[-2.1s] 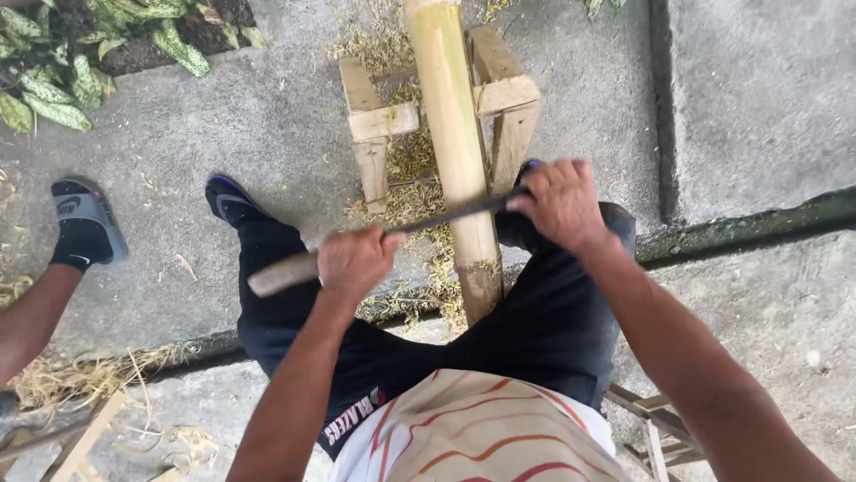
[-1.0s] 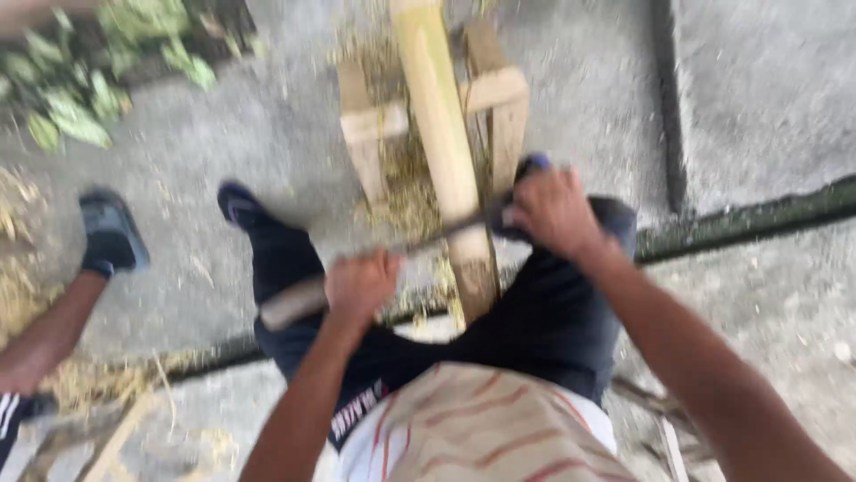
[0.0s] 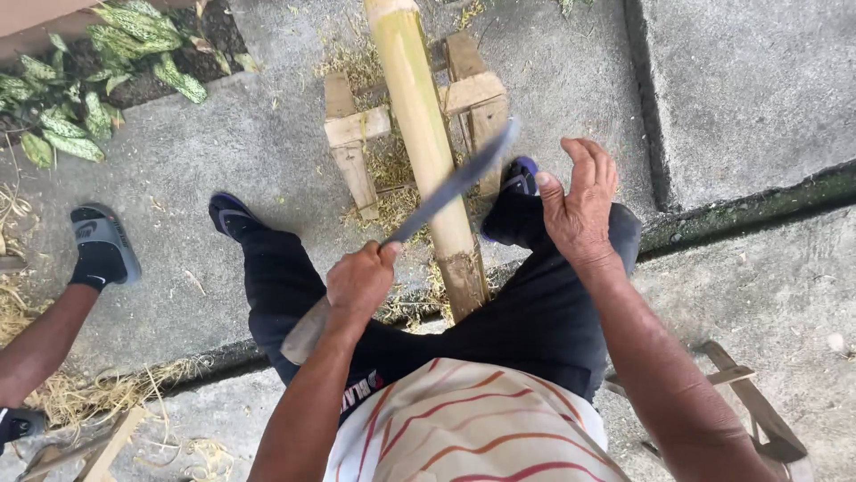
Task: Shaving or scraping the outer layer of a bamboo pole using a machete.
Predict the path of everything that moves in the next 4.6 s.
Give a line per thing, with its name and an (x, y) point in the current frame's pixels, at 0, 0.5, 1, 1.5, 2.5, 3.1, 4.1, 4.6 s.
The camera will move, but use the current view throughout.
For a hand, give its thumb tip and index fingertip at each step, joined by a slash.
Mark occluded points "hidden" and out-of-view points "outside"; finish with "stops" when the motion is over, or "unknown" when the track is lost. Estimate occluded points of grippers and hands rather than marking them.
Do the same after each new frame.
machete with wooden handle: (412, 225) (423, 284) (424, 229) (288, 203) (255, 255) (245, 271) (261, 239) (379, 221)
left hand: (401, 253)/(384, 273) (413, 282)/(390, 290) (410, 253)/(395, 264) (310, 226)/(311, 230) (286, 285)/(280, 267) (261, 300)/(268, 281) (265, 265)/(284, 255) (359, 247)/(363, 224)
right hand: (537, 175)/(567, 139) (546, 206)/(576, 174) (518, 240)/(535, 211) (473, 264)/(468, 237) (439, 212)/(440, 179) (339, 4)/outside (403, 181)/(440, 143) (496, 115)/(492, 137)

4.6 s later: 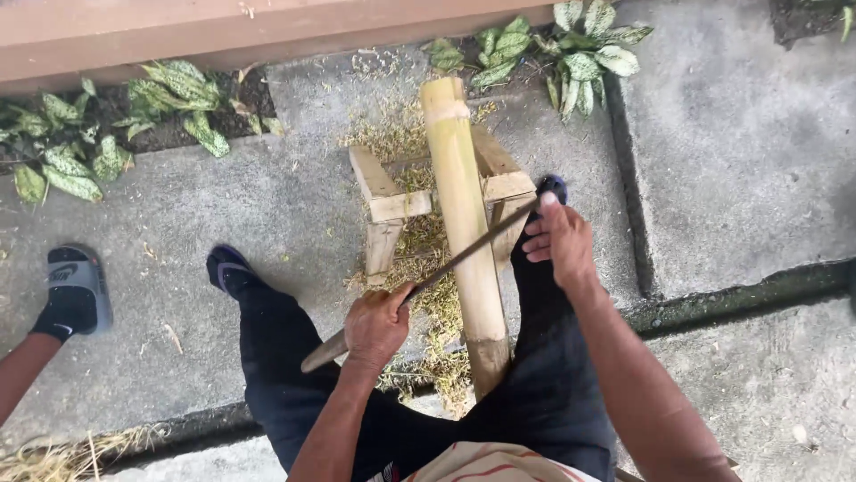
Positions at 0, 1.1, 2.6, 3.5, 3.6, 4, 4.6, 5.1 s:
machete with wooden handle: (428, 283) (422, 155) (432, 116) (436, 153) (437, 173) (429, 179) (443, 210) (436, 226)
bamboo pole: (468, 238) (468, 238) (468, 238) (468, 238) (468, 238) (468, 238) (470, 249) (440, 248)
left hand: (404, 306)/(411, 284) (372, 182)/(346, 180) (373, 145)/(354, 138) (396, 174)/(365, 168) (393, 187)/(363, 186) (386, 198)/(354, 204) (406, 272)/(388, 272) (392, 283)/(377, 287)
right hand: (552, 198)/(539, 213) (547, 105)/(532, 117) (548, 66)/(529, 70) (562, 114)/(546, 111) (557, 124)/(540, 124) (542, 125)/(524, 133) (461, 272)/(487, 233) (429, 308)/(472, 266)

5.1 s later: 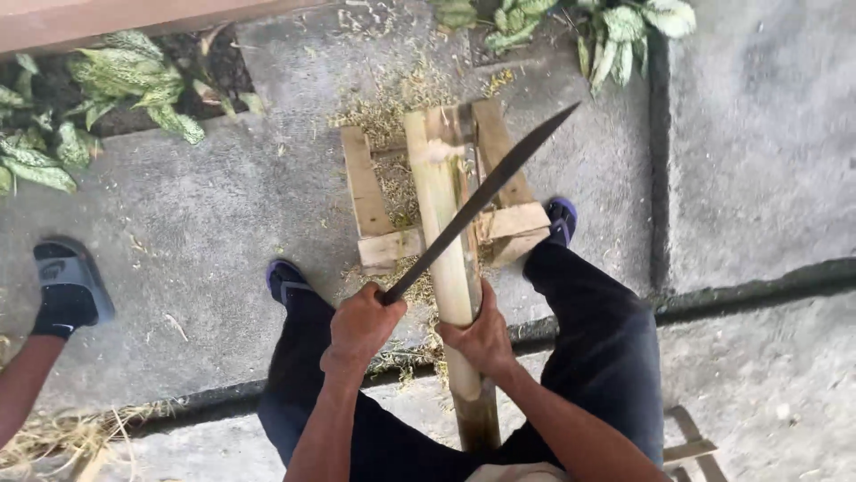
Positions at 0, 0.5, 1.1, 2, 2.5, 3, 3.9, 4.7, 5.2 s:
machete with wooden handle: (448, 236) (421, 242) (433, 229) (412, 238) (412, 228) (407, 225) (405, 185) (399, 190) (406, 219)
bamboo pole: (456, 278) (443, 286) (465, 302) stops
left hand: (399, 301)/(383, 299) (390, 300)/(367, 296) (395, 254)/(362, 261) (366, 251)/(341, 258) (370, 247)/(336, 241) (360, 239)/(334, 236) (370, 222)/(343, 214) (342, 230)/(324, 219) (353, 233)/(332, 238)
right hand: (439, 331)/(485, 280) (429, 311)/(467, 262) (539, 192)/(535, 160) (531, 183)/(529, 186) (540, 179)/(528, 172) (539, 170)/(532, 165) (544, 154)/(529, 140) (522, 171)/(518, 168) (523, 172)/(534, 174)

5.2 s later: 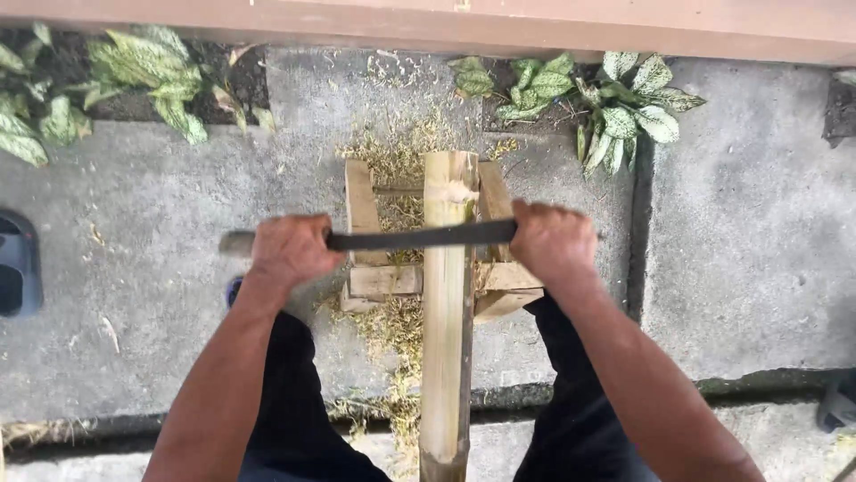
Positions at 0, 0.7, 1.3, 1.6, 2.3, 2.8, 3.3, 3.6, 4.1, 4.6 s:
machete with wooden handle: (404, 238) (406, 194) (403, 234) (402, 220) (413, 228) (414, 236) (407, 242) (408, 256) (407, 199) (404, 245)
left hand: (347, 244)/(324, 244) (350, 224)/(320, 229) (351, 236)/(322, 229) (350, 237)/(319, 229) (353, 215)/(334, 204) (361, 230)/(335, 213) (359, 242)/(331, 225) (352, 268)/(325, 249) (344, 239)/(324, 226) (353, 259)/(327, 245)
right hand: (523, 214)/(533, 218) (525, 169)/(534, 173) (524, 202)/(517, 188) (518, 210)/(517, 191) (529, 201)/(528, 196) (536, 202)/(529, 188) (527, 204)/(525, 193) (526, 219)/(511, 199) (525, 188)/(515, 168) (520, 220)/(511, 195)

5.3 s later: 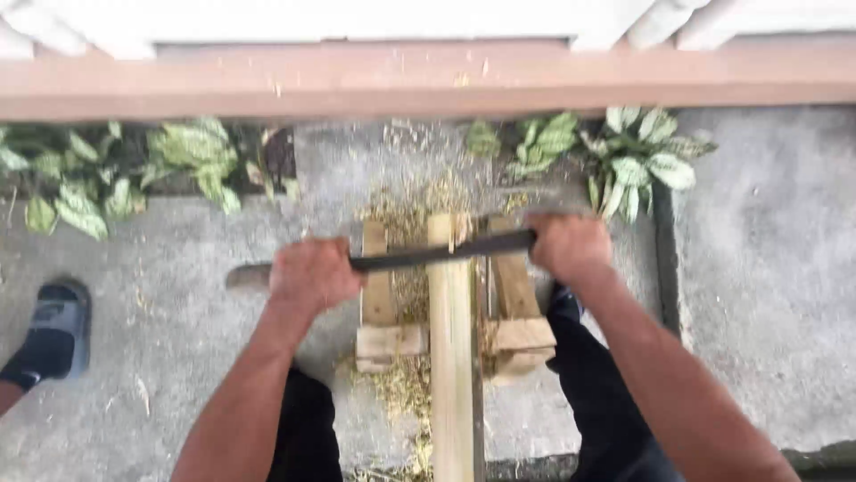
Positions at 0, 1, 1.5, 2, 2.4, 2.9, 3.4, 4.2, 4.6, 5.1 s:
machete with wooden handle: (417, 256) (417, 240) (418, 241) (422, 239) (433, 255) (434, 256) (416, 249) (424, 252) (419, 218) (417, 215)
left hand: (364, 249)/(340, 232) (359, 257)/(337, 250) (365, 244)/(340, 242) (363, 247)/(338, 241) (358, 272)/(342, 268) (365, 260)/(347, 251) (361, 255)/(339, 250) (369, 255)/(338, 242) (362, 251)/(344, 238) (364, 246)/(346, 232)
right hand: (536, 237)/(528, 223) (537, 229)/(532, 218) (538, 224)/(540, 224) (540, 223)/(540, 219) (542, 226)/(540, 221) (553, 232)/(547, 220) (534, 239)/(523, 223) (531, 239)/(526, 227) (533, 212)/(524, 211) (524, 211)/(515, 204)

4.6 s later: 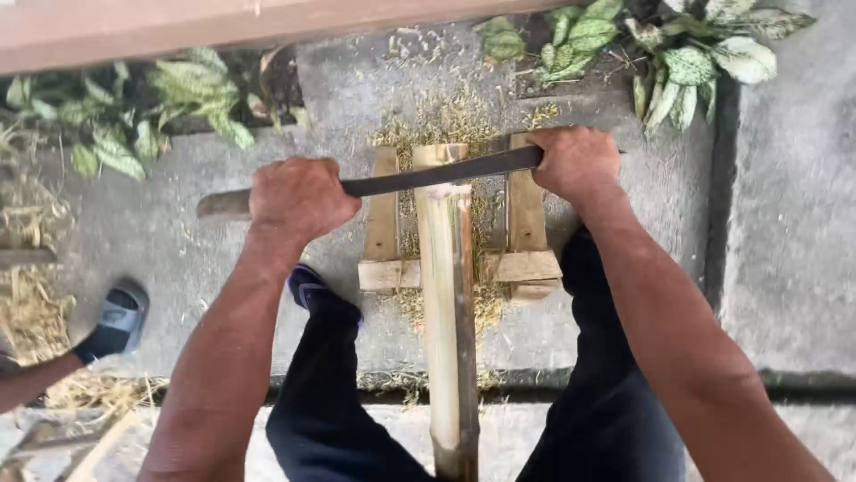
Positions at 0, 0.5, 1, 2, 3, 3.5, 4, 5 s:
machete with wooden handle: (412, 179) (411, 175) (410, 217) (418, 230) (409, 226) (415, 203) (416, 177) (414, 224)
left hand: (350, 222)/(333, 208) (353, 215)/(336, 201) (350, 234)/(329, 224) (358, 237)/(334, 220) (355, 261)/(328, 241) (350, 229)/(331, 229) (356, 231)/(339, 221) (352, 237)/(336, 223)
right hand: (544, 160)/(535, 158) (534, 159)/(525, 150) (535, 190)/(523, 175) (531, 201)/(530, 194) (529, 211)/(530, 192) (529, 172)/(535, 175) (535, 147)/(532, 143) (535, 196)/(538, 194)

